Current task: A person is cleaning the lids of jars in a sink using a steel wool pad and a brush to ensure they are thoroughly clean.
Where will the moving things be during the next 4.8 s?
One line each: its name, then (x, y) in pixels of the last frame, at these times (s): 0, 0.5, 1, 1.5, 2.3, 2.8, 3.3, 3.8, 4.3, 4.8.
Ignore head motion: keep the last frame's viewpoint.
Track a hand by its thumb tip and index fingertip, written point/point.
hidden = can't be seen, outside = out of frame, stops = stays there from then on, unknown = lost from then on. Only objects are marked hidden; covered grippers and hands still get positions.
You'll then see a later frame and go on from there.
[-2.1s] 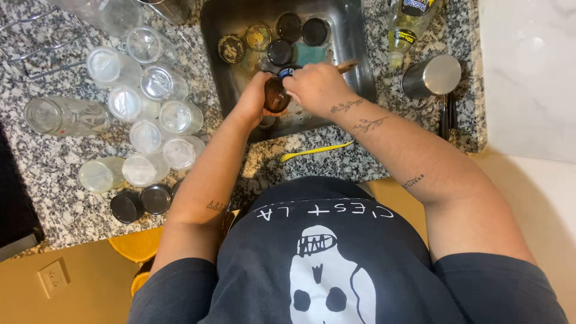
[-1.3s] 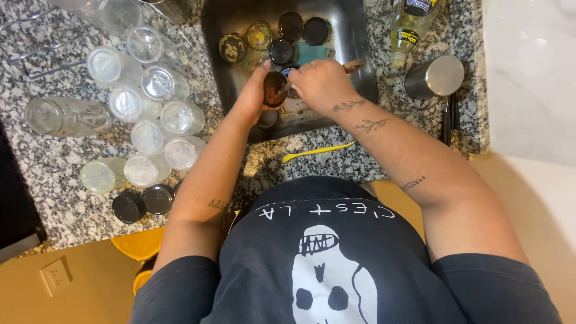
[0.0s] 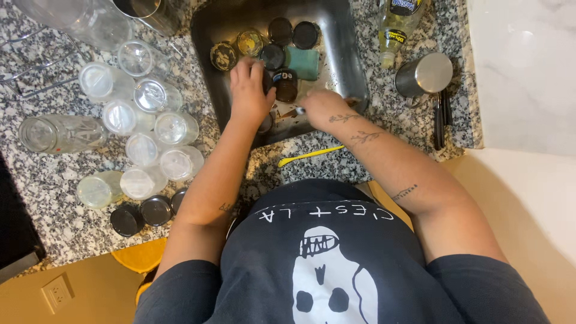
black jar lid: (266, 83) (258, 80) (269, 57) (285, 62) (276, 56) (262, 65) (258, 68) stops
green sponge: (302, 63) (302, 63) (302, 63) (302, 63) (302, 63) (297, 61) (268, 40) (266, 52) hidden hidden
wooden-handled knife: (293, 112) (305, 97) stops
left hand: (273, 90)/(261, 66) (242, 66)/(263, 63) (252, 41)/(276, 39) (271, 43)/(295, 44) (263, 40)/(279, 34) (238, 52)/(261, 46) (239, 54)/(255, 41) (243, 54)/(262, 42) stops
right hand: (314, 115)/(300, 109) (283, 11)/outside outside outside (295, 43)/(298, 39) (304, 71)/(298, 59) (281, 68)/(266, 33) (267, 64)/(259, 61) (271, 79)/(267, 79) (273, 77)/(269, 76)

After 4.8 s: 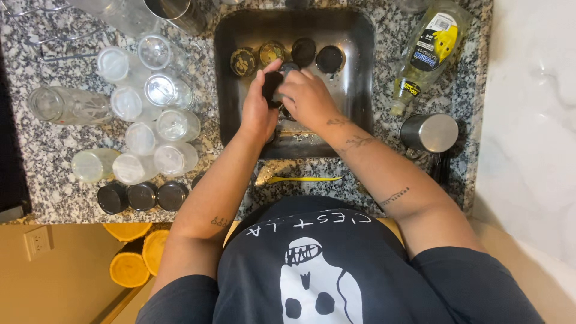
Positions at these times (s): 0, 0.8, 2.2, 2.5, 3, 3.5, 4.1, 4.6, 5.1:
black jar lid: (272, 89) (273, 85) (262, 95) (258, 83) (262, 88) (265, 93) (265, 94) (269, 79) (263, 77)
green sponge: hidden (281, 110) (270, 92) (275, 80) (280, 79) (276, 86) (276, 100) (283, 112) (296, 75)
left hand: (260, 72)/(279, 63) (259, 74)/(279, 67) (242, 62)/(277, 73) (244, 60)/(269, 60) (250, 75)/(266, 71) (257, 85)/(269, 77) (253, 83)/(265, 78) (252, 71)/(264, 50) (259, 64)/(266, 54)
right hand: (284, 97)/(281, 96) (274, 86)/(268, 87) (286, 91)/(281, 101) (286, 88)/(276, 85) (275, 89)/(283, 95) (277, 96)/(280, 98) (277, 98)/(277, 104) (272, 89)/(268, 89) (290, 78)/(285, 70)

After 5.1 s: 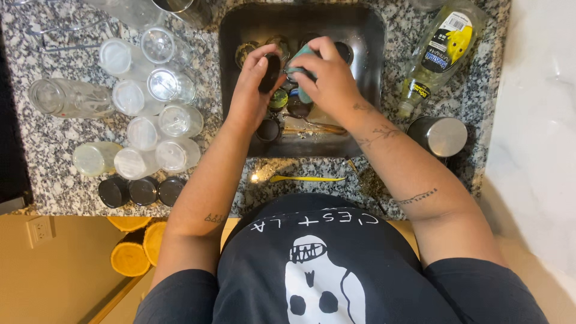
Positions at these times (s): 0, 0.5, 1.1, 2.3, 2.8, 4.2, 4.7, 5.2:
black jar lid: (269, 73) (276, 76) (280, 82) (291, 101) (300, 109) (289, 103) (286, 105) (293, 106)
green sponge: (303, 72) (290, 76) hidden (318, 125) stops
steel wool pad: (372, 184) (372, 184) (372, 184) (372, 184) (372, 184) (320, 97) (315, 104) (305, 119)
left hand: (266, 60)/(273, 49) (268, 61)/(281, 51) (268, 64)/(287, 61) (284, 83)/(300, 82) (297, 92)/(313, 94) (283, 85)/(299, 86) (299, 102)/(301, 88) (305, 100)/(304, 93)
right hand: (297, 75)/(293, 67) (288, 85)/(287, 79) (291, 88)/(295, 91) (355, 149)/(351, 144) (372, 216)/(380, 168) (326, 91)/(328, 87) (329, 95)/(330, 93) (296, 131)/(292, 116)

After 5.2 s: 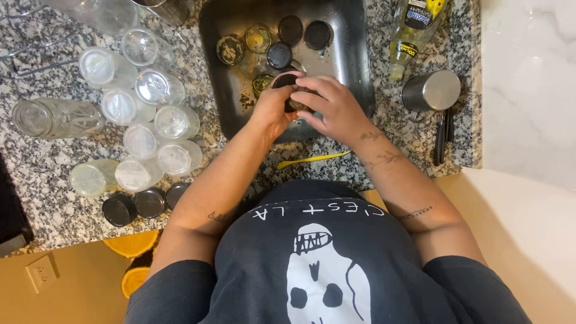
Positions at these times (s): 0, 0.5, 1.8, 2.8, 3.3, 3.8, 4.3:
black jar lid: (285, 90) (289, 93) (285, 84) (290, 64) (292, 49) (302, 47) (303, 35)
steel wool pad: (301, 99) (313, 92) hidden (335, 0) outside outside outside
left hand: (297, 82)/(294, 76) (279, 73)/(297, 75) (273, 62)/(289, 65) (275, 36)/(303, 45) (277, 30)/(302, 31) (315, 48)/(305, 23) (323, 51)/outside
right hand: (297, 111)/(292, 96) (303, 95)/(301, 96) (289, 95)/(286, 98) (323, 1)/outside outside outside outside

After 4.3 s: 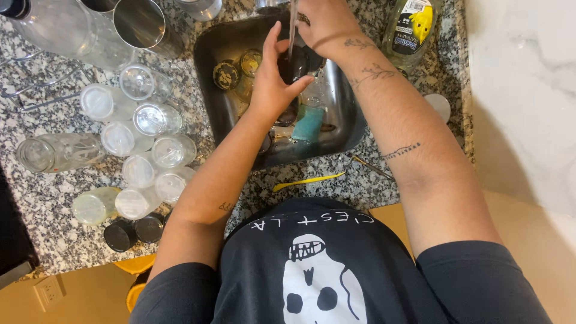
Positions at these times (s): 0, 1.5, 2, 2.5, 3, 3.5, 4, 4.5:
black jar lid: (292, 65) (288, 63) (287, 65) (287, 66) (291, 81) (284, 92) (275, 99) (272, 105)
steel wool pad: (303, 18) (303, 13) hidden hidden hidden hidden (286, 111) (284, 113)
left hand: (313, 78)/(278, 25) (307, 71)/(289, 38) (307, 72)/(287, 41) (306, 74)/(288, 43) (273, 64)/(298, 68) (269, 79)/(289, 71) (258, 85)/(275, 82) (258, 93)/(272, 87)
right hand: (298, 23)/(297, 18) (306, 12)/(305, 15) (306, 20)/(311, 22) (303, 18)/(299, 15) (306, 19)/(301, 16) (305, 19)/(304, 22) (286, 110)/(285, 107) (279, 118)/(278, 116)

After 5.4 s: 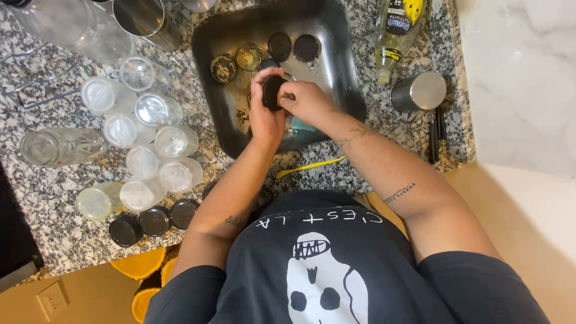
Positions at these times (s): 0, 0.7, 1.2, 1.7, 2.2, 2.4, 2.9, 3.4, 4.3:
black jar lid: (274, 93) (278, 94) (277, 91) (265, 86) (265, 87) (267, 91) (255, 95) (265, 95) (256, 97)
steel wool pad: (288, 96) (291, 102) (286, 110) (281, 117) (278, 104) (280, 99) (273, 81) (273, 85) hidden
left hand: (254, 82)/(267, 69) (260, 84)/(275, 73) (259, 79)/(273, 70) (248, 78)/(263, 69) (249, 78)/(265, 70) (256, 87)/(264, 68) (244, 85)/(256, 73) (253, 76)/(264, 77) (235, 82)/(251, 78)
right hand: (278, 101)/(279, 99) (288, 104)/(286, 108) (288, 92)/(288, 93) (266, 102)/(265, 103) (272, 102)/(267, 103) (277, 102)/(274, 104) (286, 92)/(273, 84) (283, 98)/(275, 96) (267, 100)/(267, 105)

